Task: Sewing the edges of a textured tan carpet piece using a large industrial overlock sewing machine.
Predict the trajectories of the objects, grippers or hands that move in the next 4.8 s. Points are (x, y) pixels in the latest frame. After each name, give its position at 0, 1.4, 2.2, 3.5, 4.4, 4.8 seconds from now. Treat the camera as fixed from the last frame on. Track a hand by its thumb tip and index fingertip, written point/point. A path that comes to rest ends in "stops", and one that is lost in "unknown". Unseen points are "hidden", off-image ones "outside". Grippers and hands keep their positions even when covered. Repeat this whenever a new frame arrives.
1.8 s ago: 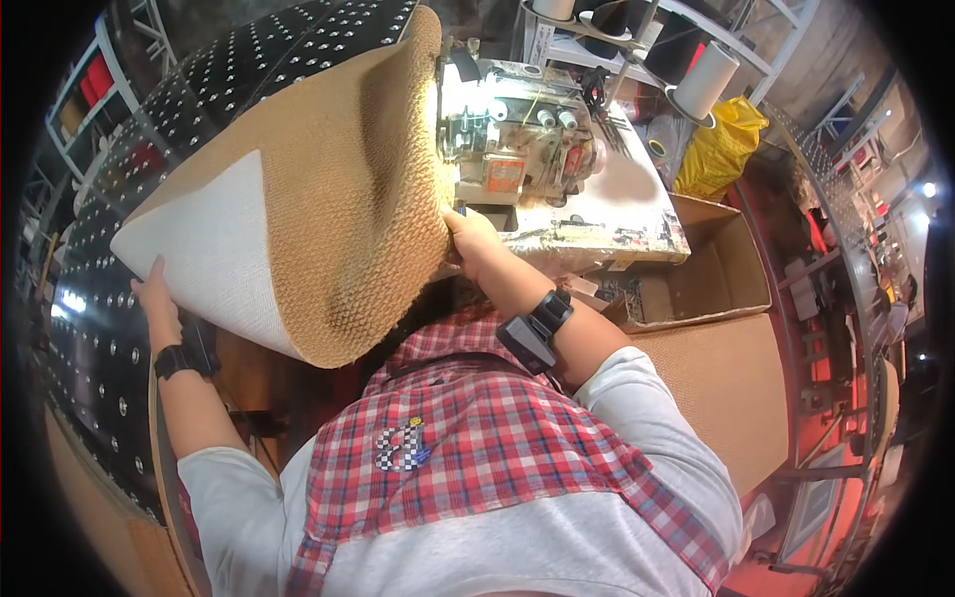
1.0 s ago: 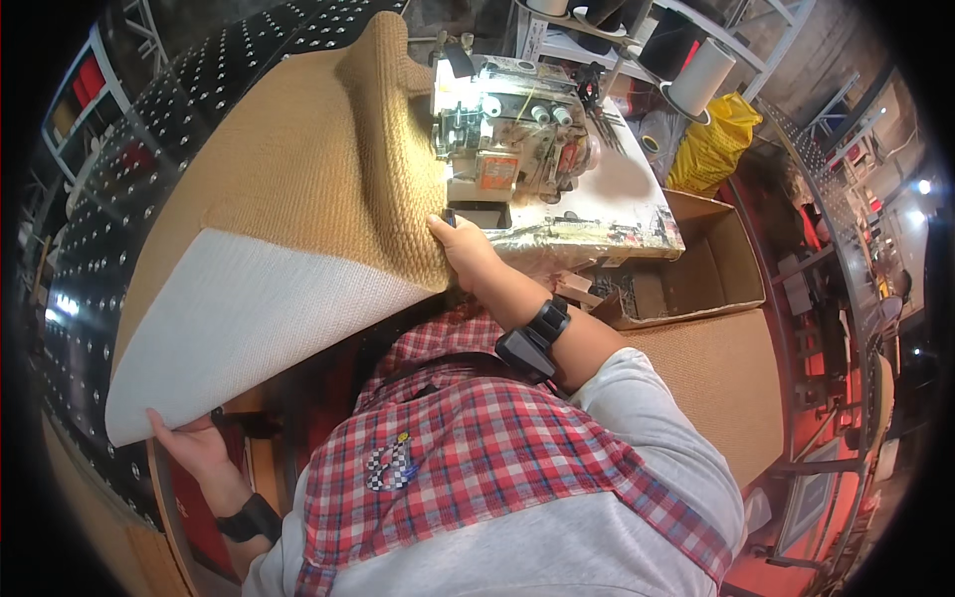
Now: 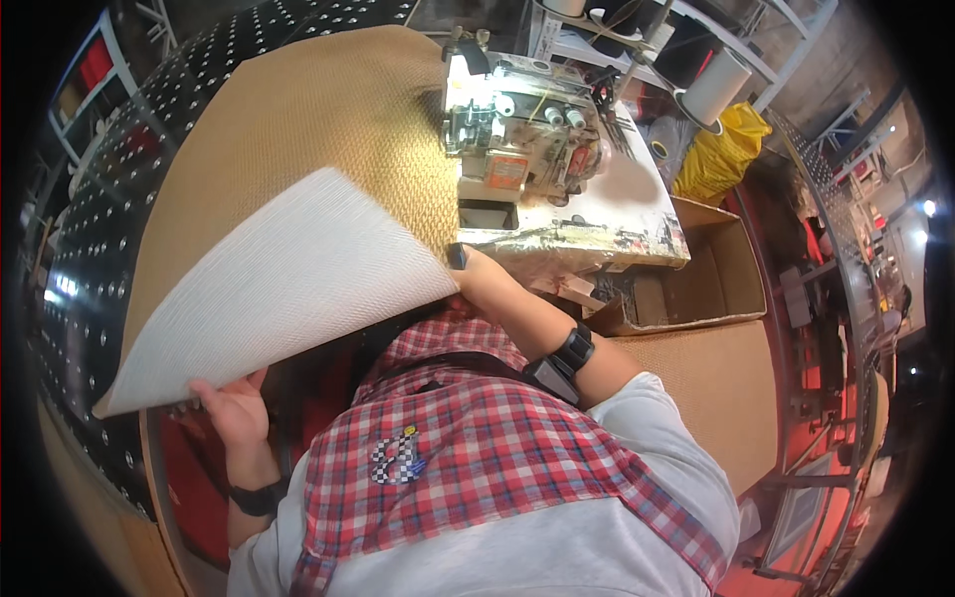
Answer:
tan woven carpet piece: (306, 194) (310, 161) (337, 94) (321, 81) (324, 88) (306, 77)
small black thread snips: (457, 255) (460, 246) (513, 244) (435, 154) (418, 137) (425, 156)
left hand: (187, 381)/(200, 338) (218, 239)/(222, 223) (258, 166)/(259, 142) (409, 122)/(421, 105) (406, 124)/(416, 121) (361, 96)/(374, 92)
right hand: (429, 269)/(438, 274) (444, 246)/(441, 254) (498, 241)/(492, 250) (443, 132)/(422, 161) (426, 119)/(413, 138) (414, 159)/(431, 150)

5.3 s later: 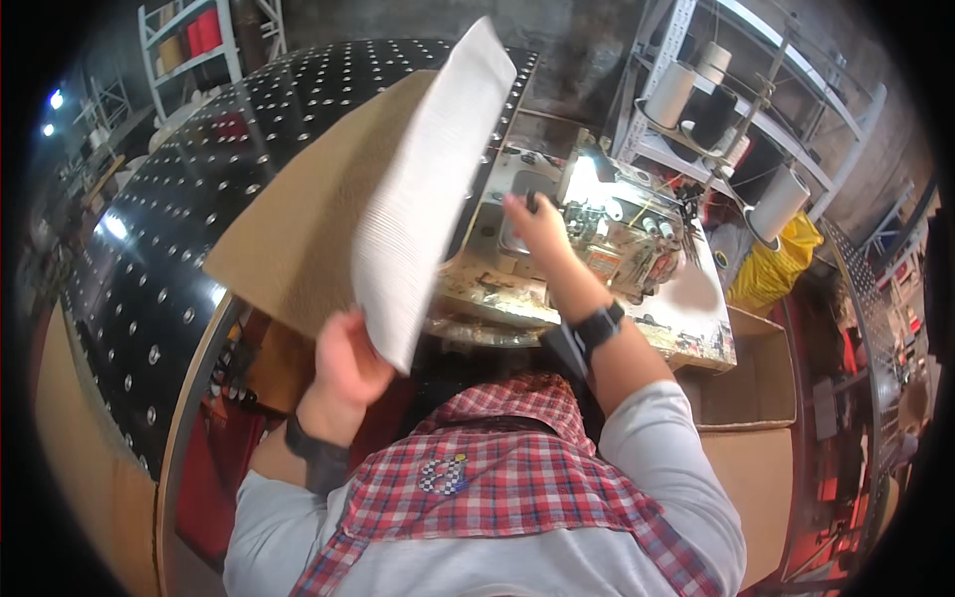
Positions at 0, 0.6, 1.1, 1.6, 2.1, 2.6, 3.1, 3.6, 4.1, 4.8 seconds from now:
tan woven carpet piece: (366, 201) (366, 240) (781, 143) (768, 463) (707, 510) (712, 506) (735, 474) stops
tan woven carpet piece: (82, 440) (82, 440) (82, 440) (82, 440) (82, 440) (82, 440) (82, 440) (93, 509) (105, 466) (328, 329)
small black thread snips: (531, 203) (477, 161) (710, 403) (795, 543) (682, 583) (707, 589) (704, 491) (590, 392) (567, 364) (534, 301)
left hand: (351, 295)/(381, 268) (245, 240)/(258, 232) (779, 586)/(858, 480) (685, 420)/(689, 413) (639, 432)/(646, 426) (620, 436)/(627, 426) (336, 281)/(338, 266) (99, 441)/(99, 444) (169, 280)/(167, 283) (169, 425)/(183, 450)
right hand: (508, 202)/(519, 213) (492, 168)/(493, 160) (842, 145)/(841, 116) (792, 546)/(805, 543) (676, 587)/(688, 581) (704, 589)/(712, 588) (695, 488)/(695, 492) (585, 399)/(578, 389) (557, 371)/(549, 362) (515, 293)/(509, 296)

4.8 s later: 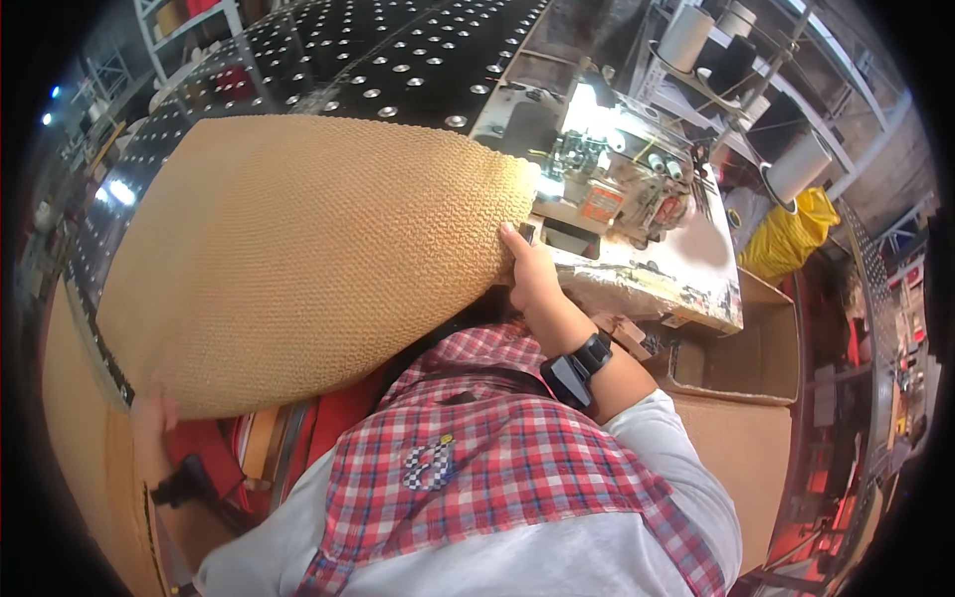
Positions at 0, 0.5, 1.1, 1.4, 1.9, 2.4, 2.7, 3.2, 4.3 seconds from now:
tan woven carpet piece: (306, 261) (340, 249) (377, 213) (390, 199) (392, 197) (414, 160) (427, 128) (419, 92) (378, 200)
small black thread snips: (527, 234) (551, 235) (536, 268) (527, 264) (533, 270) (540, 270) (549, 271) (550, 272) (556, 234)
left hand: (158, 373)/(172, 397) (160, 372)/(171, 366) (176, 320)/(190, 313) (166, 320)/(190, 296) (297, 336)/(296, 290) (346, 222)/(339, 200) (366, 180)/(358, 159) (397, 120)/(386, 101) (204, 266)/(216, 256)
right hand: (506, 225)/(500, 228) (538, 226)/(526, 229) (517, 258)/(510, 261) (510, 260)/(510, 260) (516, 265)/(512, 268) (524, 261)/(519, 276) (533, 262)/(528, 277) (534, 263)/(533, 280) (533, 230)/(521, 234)

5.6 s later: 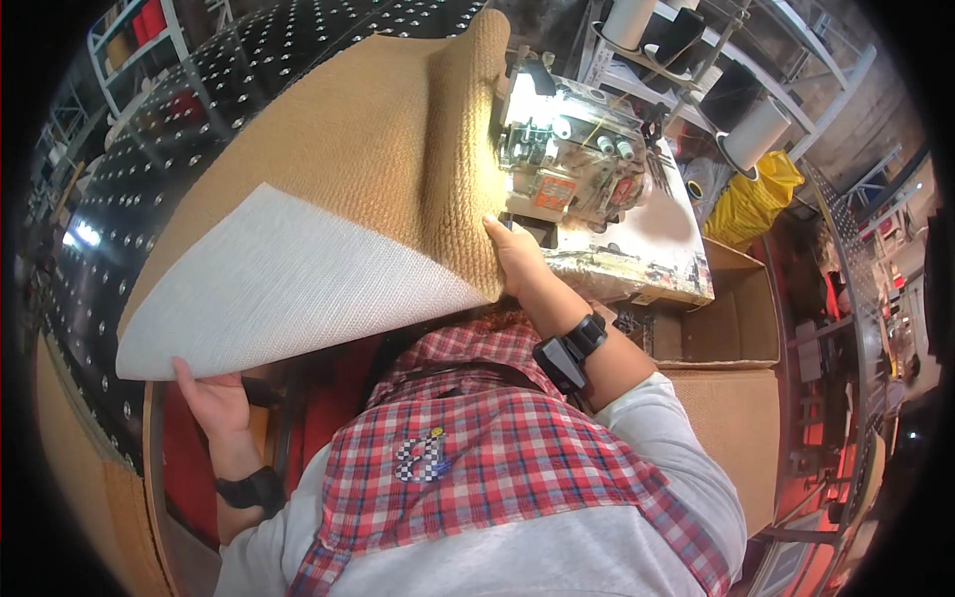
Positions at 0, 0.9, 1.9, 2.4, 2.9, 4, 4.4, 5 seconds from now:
tan woven carpet piece: (328, 201) (345, 185) (359, 193) (374, 145) (376, 107) (369, 177) (355, 153) (310, 213)
small black thread snips: (506, 221) (489, 255) (499, 265) (511, 259) (513, 263) (513, 224) (501, 213) (496, 236)
left hand: (174, 357)/(187, 331) (264, 346)/(268, 316) (337, 319)/(325, 283) (359, 227)/(345, 194) (380, 151)/(373, 125) (215, 268)/(237, 250) (223, 170)/(237, 170) (220, 356)/(230, 332)
right hand: (488, 217)/(476, 221) (466, 263)/(473, 263) (477, 265)/(476, 267) (496, 252)/(498, 275) (496, 257)/(498, 273) (493, 221)/(483, 224) (483, 206)/(474, 208) (478, 232)/(472, 230)

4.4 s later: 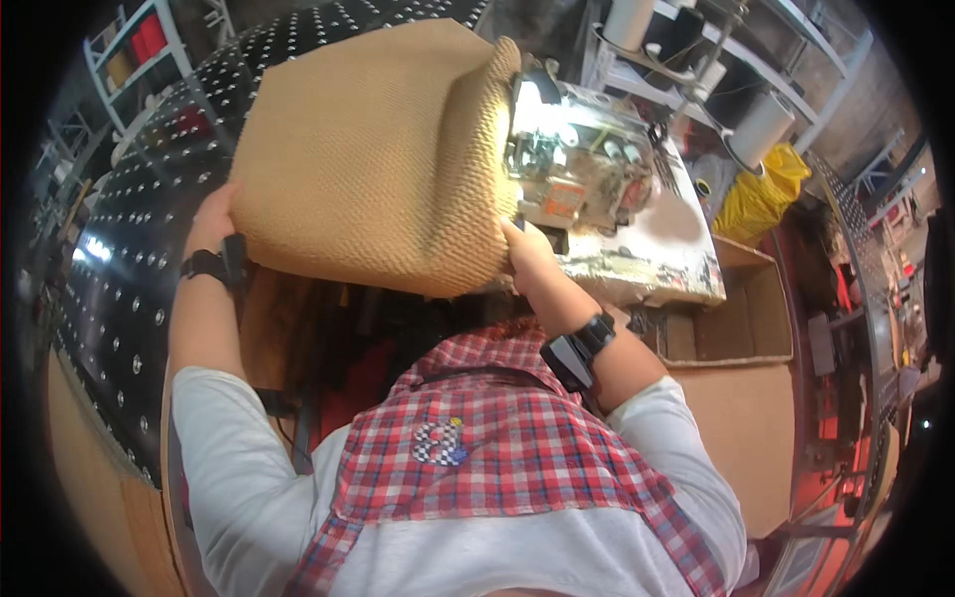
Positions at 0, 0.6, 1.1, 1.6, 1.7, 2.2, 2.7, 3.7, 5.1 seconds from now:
tan woven carpet piece: (373, 164) (330, 224) (350, 213) (361, 175) (364, 165) (366, 125) (352, 120) (369, 201) (385, 206)
small black thread snips: (518, 222) (514, 245) (516, 260) (512, 249) (525, 240) (587, 235) (536, 246) (525, 232) (503, 271)
left hand: (241, 180)/(254, 180) (240, 363)/(250, 339) (267, 336)/(282, 298) (323, 250)/(320, 227) (331, 234)/(322, 210) (359, 172)/(345, 151) (377, 160)/(361, 140) (208, 211)/(194, 204) (208, 366)/(219, 341)
right hand: (500, 216)/(492, 217) (495, 242)/(490, 240) (496, 259)/(491, 257) (493, 245)/(488, 249) (513, 229)/(497, 235) (570, 223)/(564, 238) (521, 239)/(514, 253) (507, 227)/(500, 234) (477, 287)/(481, 283)

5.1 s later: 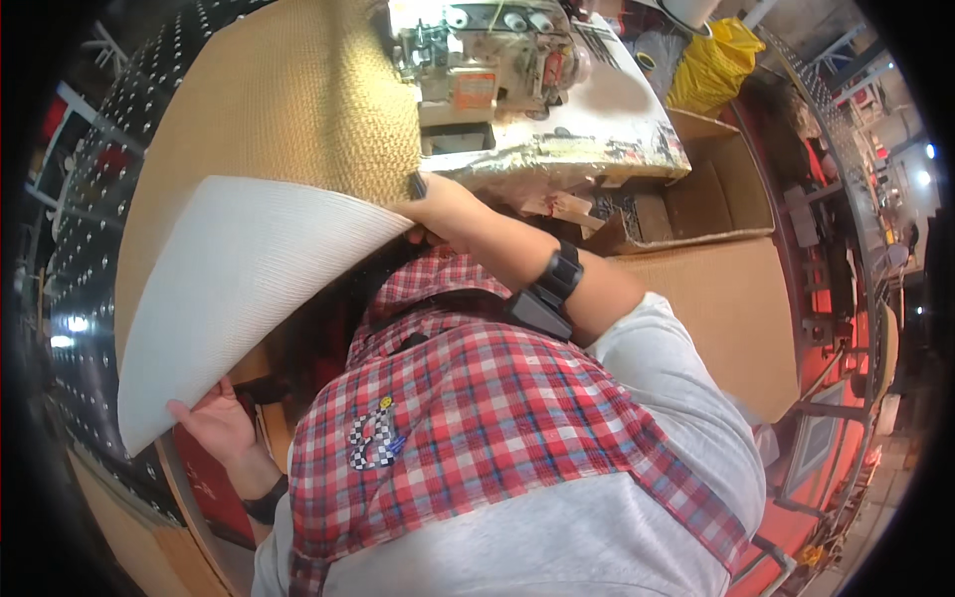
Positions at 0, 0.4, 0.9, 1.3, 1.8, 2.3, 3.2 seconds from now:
tan woven carpet piece: (269, 164) (260, 167) (275, 173) (273, 150) (277, 115) (292, 75) (308, 34)
small black thread snips: (416, 187) (427, 201) (426, 207) (430, 202) (428, 171) (565, 210) (564, 234)
left hand: (169, 399)/(173, 368) (190, 370)/(192, 330) (130, 346)/(149, 301) (144, 316)/(162, 281) (176, 230)/(177, 215) (189, 160)/(184, 150) (187, 108)/(177, 102)
right hand: (391, 213)/(397, 206) (396, 221)/(403, 214) (399, 221)/(399, 221) (405, 212)/(405, 213) (408, 177)/(413, 188) (556, 212)/(557, 211) (549, 230)/(559, 222)

